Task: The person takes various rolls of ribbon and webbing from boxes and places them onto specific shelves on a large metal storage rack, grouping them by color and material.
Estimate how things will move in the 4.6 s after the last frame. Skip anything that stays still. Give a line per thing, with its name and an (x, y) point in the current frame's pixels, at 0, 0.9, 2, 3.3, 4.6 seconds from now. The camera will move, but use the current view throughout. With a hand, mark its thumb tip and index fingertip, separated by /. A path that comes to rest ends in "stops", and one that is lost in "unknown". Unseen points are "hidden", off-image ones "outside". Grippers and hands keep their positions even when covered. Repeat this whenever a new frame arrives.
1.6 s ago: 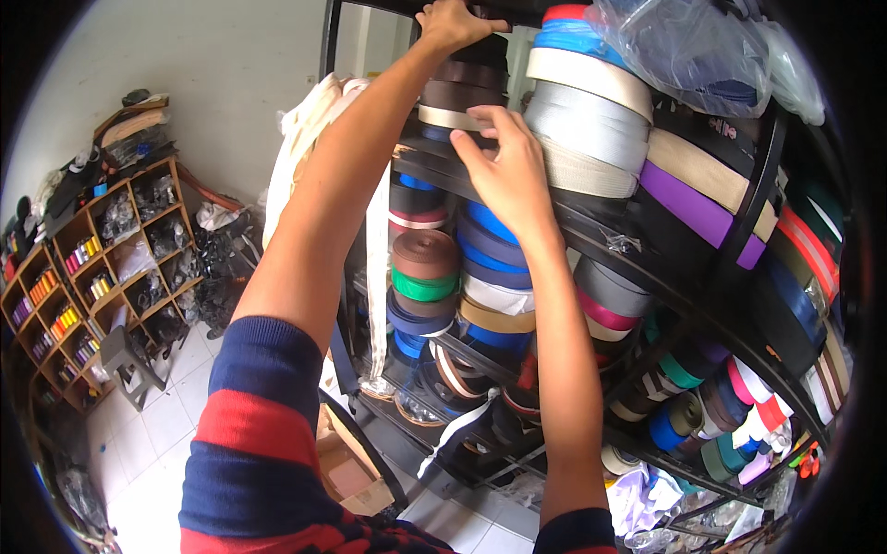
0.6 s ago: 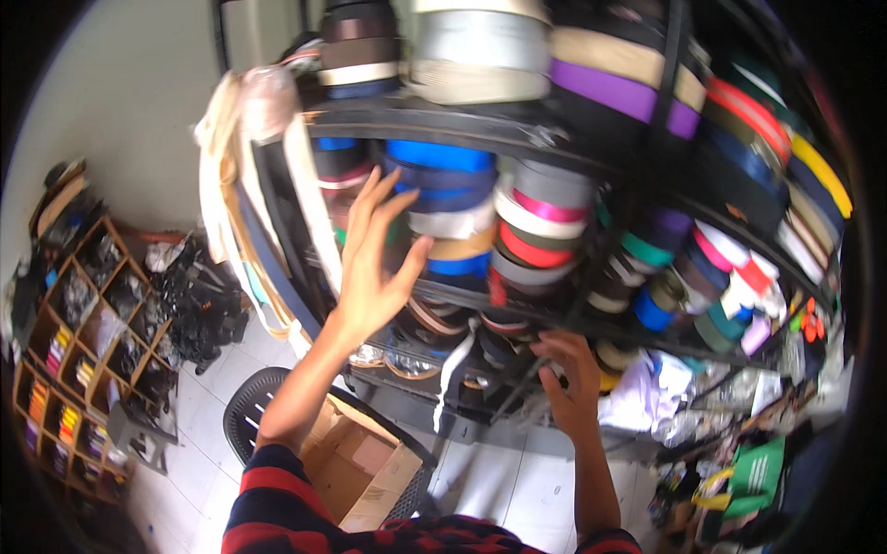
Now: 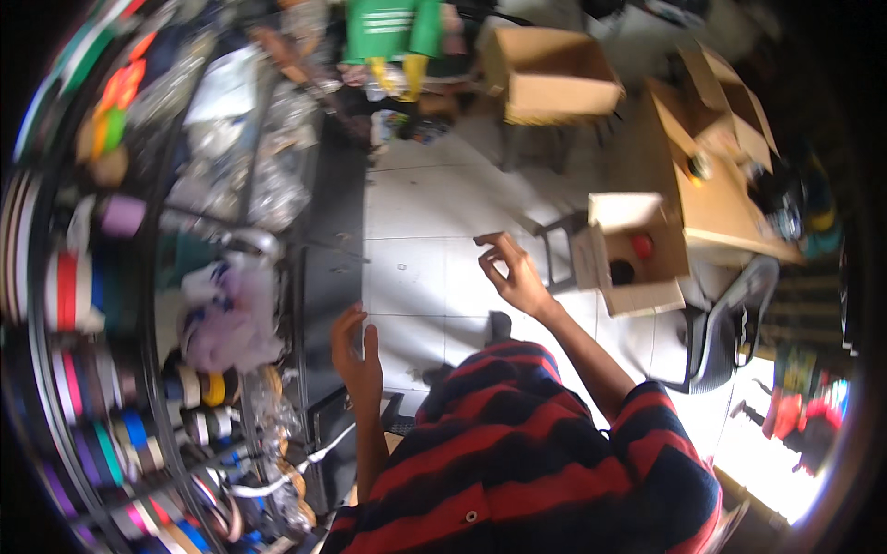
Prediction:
red webbing roll: (642, 247) (642, 247) (625, 267) (647, 214) (637, 204)
black webbing roll: (621, 271) (621, 271) (599, 276) (618, 247) (638, 187)
blue satin ribbon roll: hidden hidden (579, 269) (615, 263) hidden
left hand: (367, 332)/(360, 320) (610, 202)/(612, 206) (618, 269)/(626, 267) (638, 222)/(643, 228) (685, 183)/(701, 157)
right hand: (483, 265)/(478, 244) (601, 273)/(614, 289) (578, 275)/(591, 274) (620, 253)/(612, 258) (642, 228)/(629, 212)

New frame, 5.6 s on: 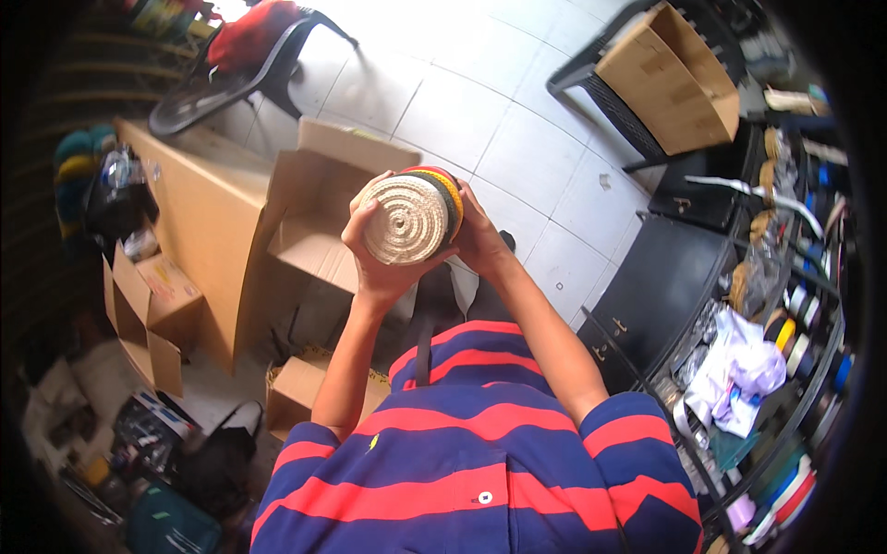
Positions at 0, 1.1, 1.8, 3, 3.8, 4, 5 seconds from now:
cream webbing roll: (405, 219) (787, 147) hidden hidden hidden hidden hidden
dark green webbing roll: (442, 208) hidden (813, 192) hidden hidden hidden hidden
yellow webbing roll: (450, 201) hidden hidden (830, 206) (836, 199) (834, 199) hidden
black webbing roll: hidden hidden (804, 178) hidden (820, 175) (817, 175) (831, 175)
right hand: (464, 187)/(438, 175) (763, 165)/(765, 157) (811, 198)/(814, 199) (827, 181)/(826, 212) (825, 188)/(828, 211) (821, 189)/(825, 214) unknown

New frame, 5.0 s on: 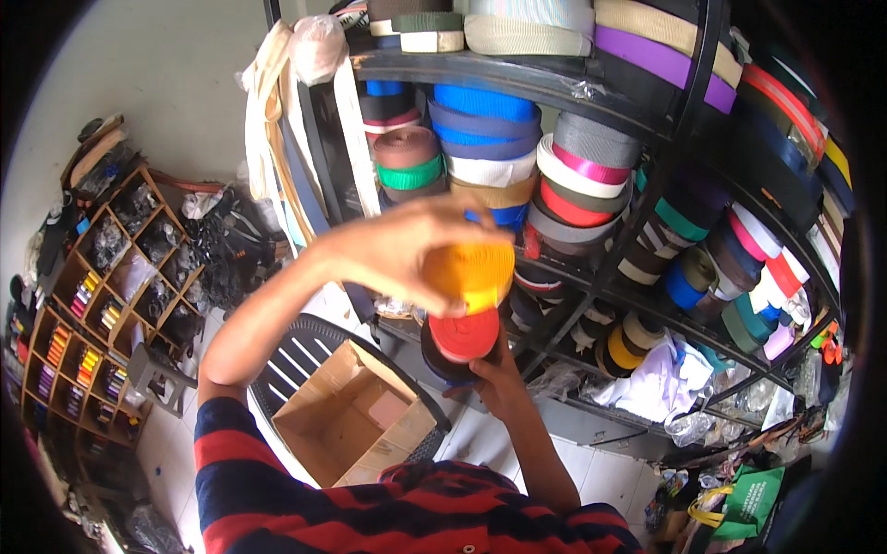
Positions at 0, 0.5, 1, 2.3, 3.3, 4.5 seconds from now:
yellow webbing roll: (468, 271) outside (437, 6) stops
red webbing roll: (464, 331) (472, 326) (477, 331) (430, 57) outside outside
black webbing roll: (446, 363) (454, 359) (460, 365) (433, 309) (462, 293) outside
blue satin ribbon roll: (452, 381) (455, 378) (464, 385) (427, 351) (457, 336) (474, 254)
left hand: (445, 307)/(508, 236) outside (452, 5)/outside (424, 85)/(448, 21) (460, 239)/(507, 153) outside
right hand: (467, 361)/(484, 311) (475, 364)/(491, 315) (482, 369)/(500, 319) (447, 326)/(460, 276) (489, 305)/(489, 268) (477, 286)/(504, 214)

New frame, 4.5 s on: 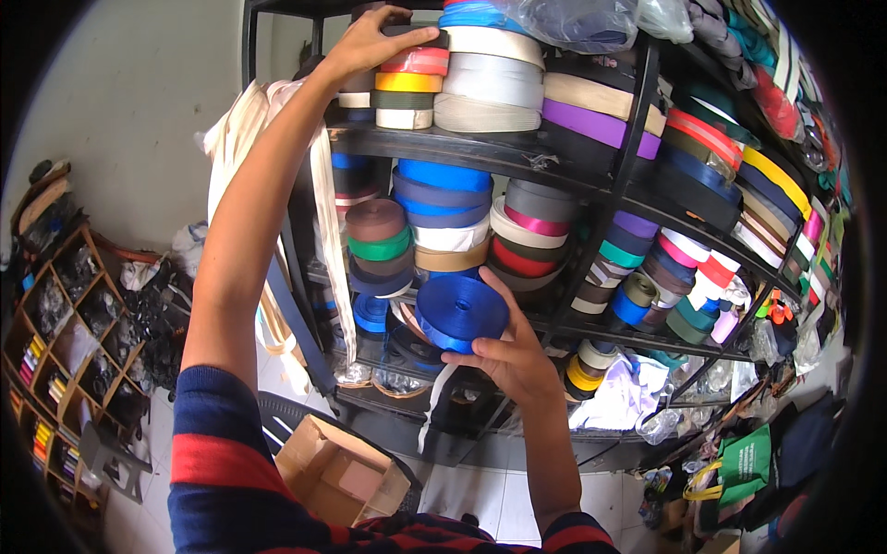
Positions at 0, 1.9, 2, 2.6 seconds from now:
left hand: (425, 36)/(405, 16) (422, 459)/(425, 456) (430, 470)/(434, 468) (561, 495)/(572, 496)
right hand: (472, 339)/(479, 275) (456, 458)/(451, 454) (461, 471)/(455, 467) (600, 551)/(604, 551)

